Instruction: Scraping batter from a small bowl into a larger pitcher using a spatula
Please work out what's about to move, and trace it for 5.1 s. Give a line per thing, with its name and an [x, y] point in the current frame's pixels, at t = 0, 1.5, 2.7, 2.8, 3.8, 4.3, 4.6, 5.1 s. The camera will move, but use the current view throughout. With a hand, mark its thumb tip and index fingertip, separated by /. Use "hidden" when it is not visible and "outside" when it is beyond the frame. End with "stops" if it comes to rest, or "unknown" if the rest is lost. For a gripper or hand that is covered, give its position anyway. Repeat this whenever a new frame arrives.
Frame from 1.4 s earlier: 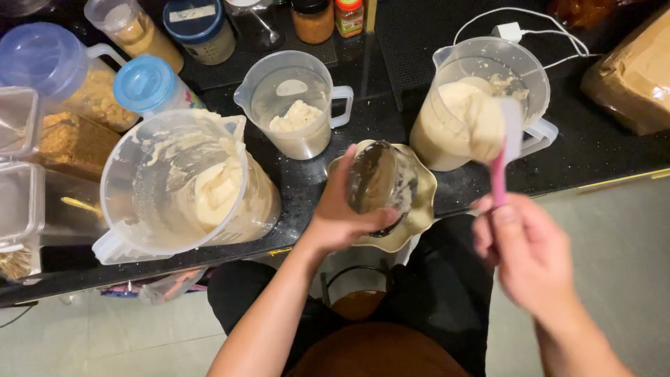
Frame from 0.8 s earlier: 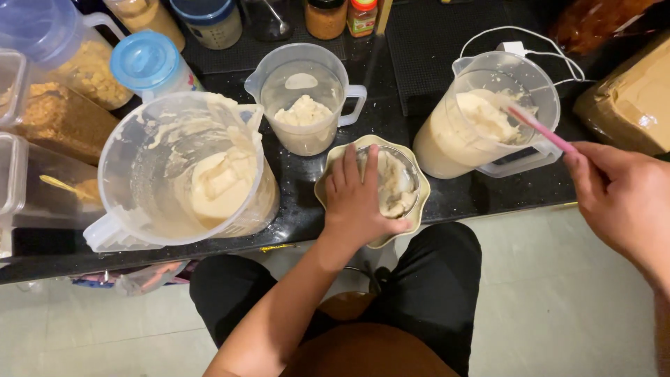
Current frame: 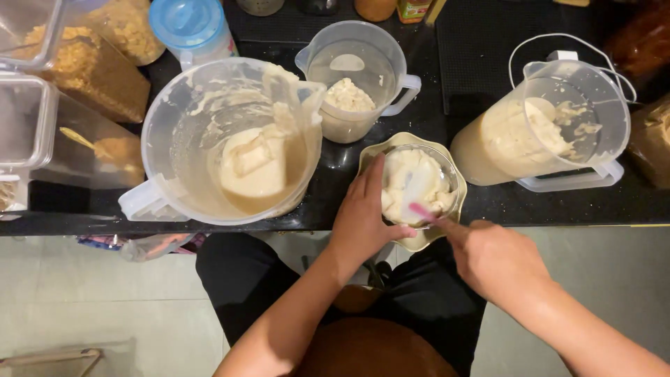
pink-handled spatula: [431, 217] [416, 193] [419, 178] [420, 207] [441, 176] [442, 215] [439, 204] [440, 183]
right hand: [451, 245]/[422, 208] [443, 220]/[435, 216] [439, 205]/[431, 195] [444, 221]/[433, 213] [481, 191]/[467, 194] [465, 210]/[454, 224] [458, 214]/[438, 206] [460, 215]/[448, 197]

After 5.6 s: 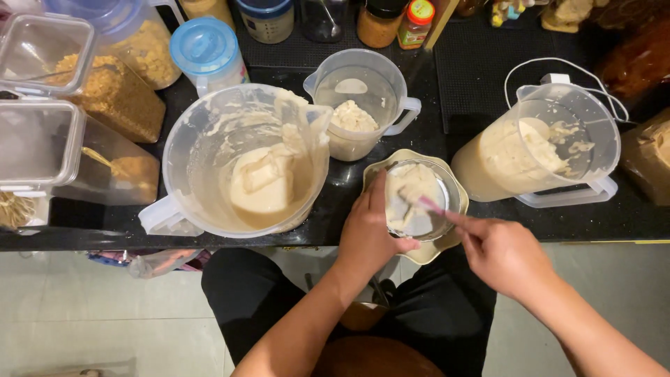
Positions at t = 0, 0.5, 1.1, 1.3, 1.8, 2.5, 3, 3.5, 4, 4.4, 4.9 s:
pink-handled spatula: [435, 208] [414, 211] [435, 234] [438, 211] [434, 192] [434, 217] [427, 202] [444, 204] [441, 234] [442, 195] [436, 224]
right hand: [460, 237]/[447, 222] [435, 234]/[415, 215] [461, 260]/[446, 244] [456, 242]/[440, 224] [452, 222]/[442, 206] [454, 246]/[439, 229] [445, 229]/[431, 212] [468, 233]/[451, 205] [475, 266]/[453, 244] [462, 226]/[448, 203] [461, 248]/[442, 227]

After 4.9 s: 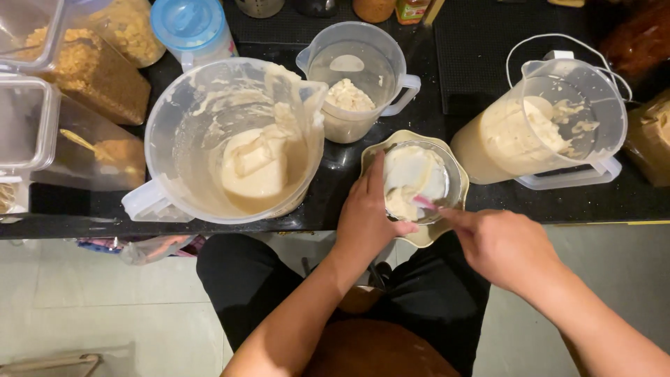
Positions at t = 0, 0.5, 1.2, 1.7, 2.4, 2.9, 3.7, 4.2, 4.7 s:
pink-handled spatula: [434, 207] [451, 194] [436, 201] [440, 209] [440, 186] [436, 180] [452, 173] [446, 205] [428, 186]
right hand: [460, 232]/[440, 211] [478, 235]/[448, 188] [459, 221]/[433, 203] [468, 228]/[446, 215] [464, 211]/[441, 187] [456, 205]/[441, 191] [482, 199]/[458, 178] [468, 237]/[450, 215] [453, 225]/[434, 197]

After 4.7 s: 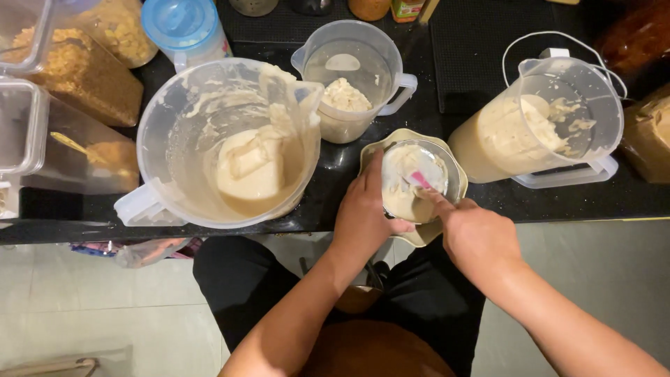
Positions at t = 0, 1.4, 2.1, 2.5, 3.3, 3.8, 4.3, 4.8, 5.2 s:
pink-handled spatula: [426, 185] [457, 184] [435, 217] [459, 188] [441, 200] [432, 188] [441, 183] [425, 182] [447, 189]
right hand: [451, 225]/[432, 197] [487, 196]/[476, 184] [472, 223]/[465, 223] [490, 215]/[487, 210] [474, 224]/[456, 202] [465, 217]/[445, 194] [469, 210]/[458, 198] [452, 209]/[441, 195] [474, 223]/[453, 193]

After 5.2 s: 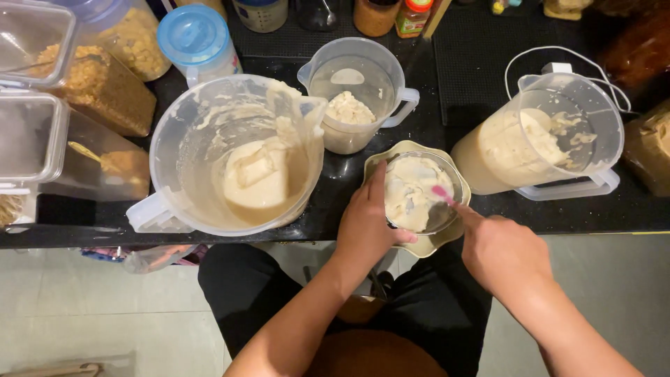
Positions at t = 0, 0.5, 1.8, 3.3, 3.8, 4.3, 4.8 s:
pink-handled spatula: [449, 200] [444, 183] [433, 197] [440, 199] [437, 222] [447, 201] [426, 214]
right hand: [476, 234]/[455, 204] [470, 227]/[452, 189] [460, 223]/[440, 201] [475, 242]/[452, 205] [474, 226]/[439, 225] [465, 246]/[455, 212] [441, 239]/[429, 224]

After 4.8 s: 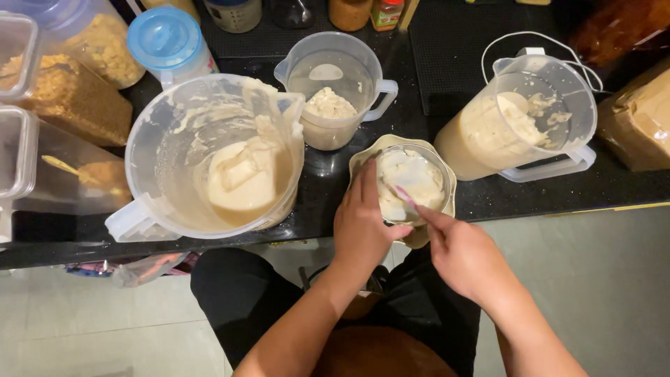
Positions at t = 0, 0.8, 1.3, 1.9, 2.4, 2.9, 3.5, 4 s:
pink-handled spatula: [412, 203] [444, 191] [431, 183] [410, 196] [437, 184] [439, 183] [427, 181] [437, 210]
right hand: [429, 227]/[417, 213] [481, 200]/[482, 207] [458, 203]/[445, 187] [433, 218]/[423, 206] [456, 201]/[446, 189] [457, 201]/[446, 189] [453, 202]/[436, 189] [463, 216]/[439, 211]

